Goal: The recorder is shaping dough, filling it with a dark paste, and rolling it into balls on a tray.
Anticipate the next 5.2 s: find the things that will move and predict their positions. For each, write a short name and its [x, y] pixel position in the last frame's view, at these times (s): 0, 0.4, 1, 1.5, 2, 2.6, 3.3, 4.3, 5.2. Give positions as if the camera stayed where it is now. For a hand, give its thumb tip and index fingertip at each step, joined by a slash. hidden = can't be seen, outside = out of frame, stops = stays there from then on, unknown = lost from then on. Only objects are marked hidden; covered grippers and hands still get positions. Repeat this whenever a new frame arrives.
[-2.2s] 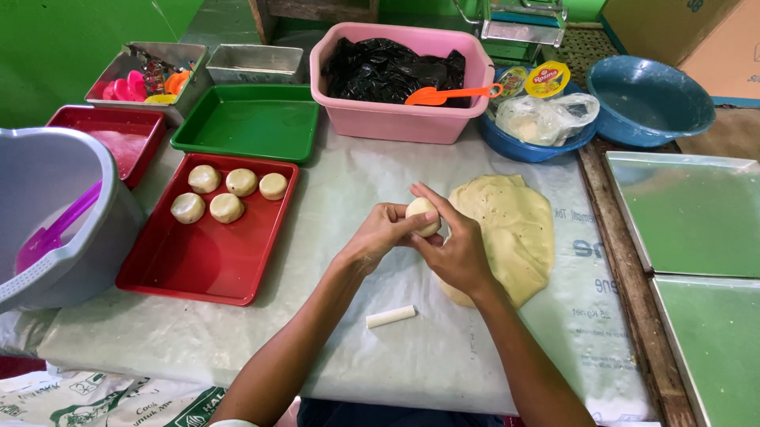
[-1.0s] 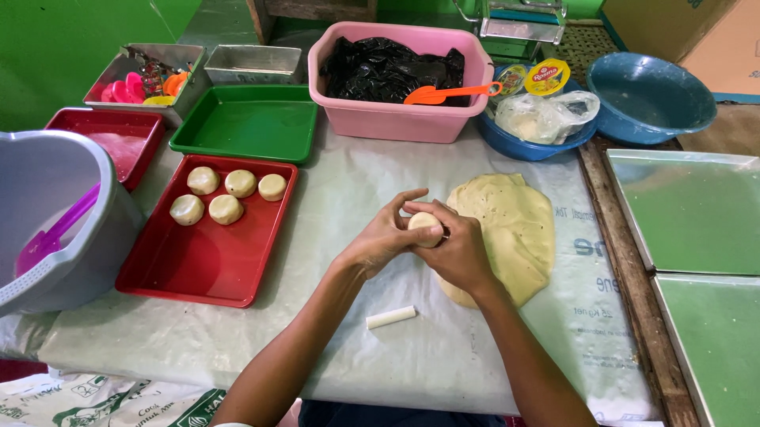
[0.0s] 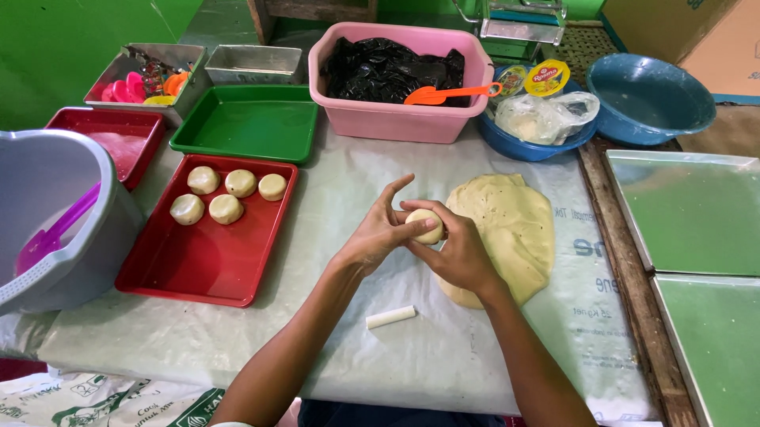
small round dough ball: [424, 225] [425, 230] [429, 235] [433, 227] [420, 221] [418, 220] [408, 219] stops
left hand: [428, 225]/[408, 179] [434, 235]/[417, 180] [434, 229]/[421, 191] [439, 236]/[420, 183] [425, 210]/[418, 186] [424, 202]/[423, 190] [444, 232]/[436, 205] [436, 246]/[433, 231] [439, 241]/[428, 228]
right hand: [404, 239]/[403, 203] [404, 243]/[410, 206] [403, 241]/[399, 216] [409, 238]/[418, 205] [408, 243]/[405, 199] [405, 235]/[410, 197] [417, 228]/[408, 201] [403, 237]/[394, 215] [404, 235]/[396, 209]

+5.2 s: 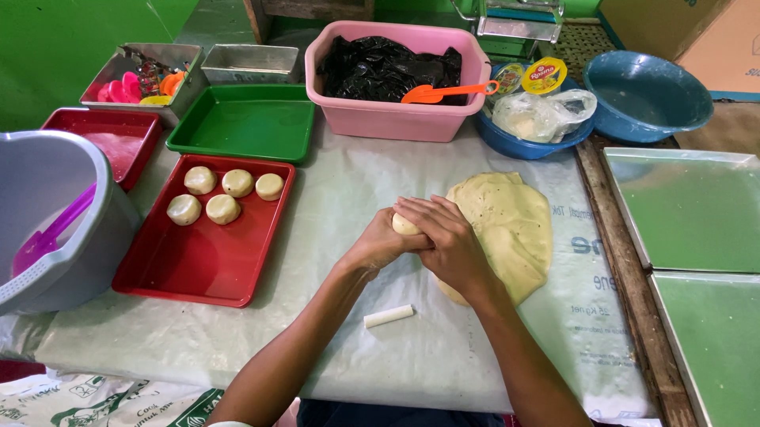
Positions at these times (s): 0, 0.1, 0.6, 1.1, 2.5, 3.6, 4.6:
small round dough ball: [407, 223] [407, 222] [408, 221] [406, 221] [433, 231] [435, 228] [426, 215]
left hand: [437, 239]/[426, 226] [438, 239]/[428, 225] [437, 240]/[427, 224] [434, 242]/[428, 223] [433, 224]/[422, 183] [442, 242]/[426, 182] [417, 189]/[438, 214]
right hand: [402, 233]/[394, 207] [400, 233]/[394, 205] [408, 229]/[393, 206] [404, 230]/[392, 202] [406, 237]/[407, 206] [406, 232]/[421, 193] [403, 223]/[425, 189]

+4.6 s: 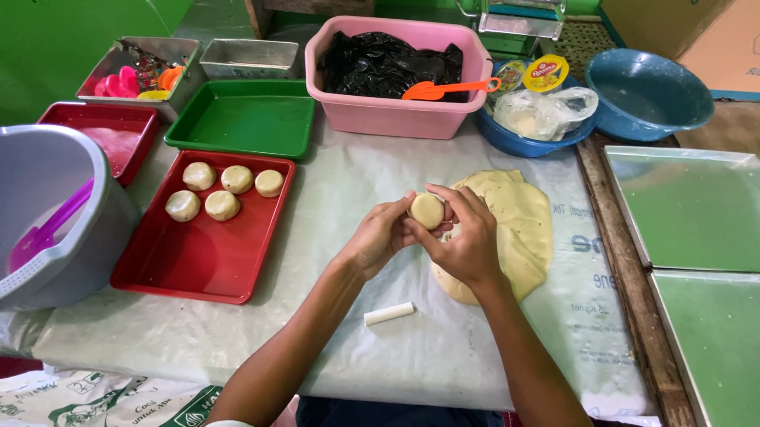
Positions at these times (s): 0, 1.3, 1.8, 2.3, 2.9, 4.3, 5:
small round dough ball: [426, 211] [432, 223] [433, 225] [429, 225] [412, 214] stops
left hand: [416, 185]/[438, 210] [432, 221]/[435, 214] [441, 233]/[442, 230] [442, 242]/[438, 228] [433, 216]/[425, 207] [413, 192]/[427, 208] [424, 204]/[431, 217]
right hand: [403, 219]/[425, 185] [410, 227]/[416, 212] [406, 230]/[410, 214] [407, 234]/[406, 207] [412, 232]/[412, 197] [404, 232]/[413, 189] [403, 226]/[414, 189]

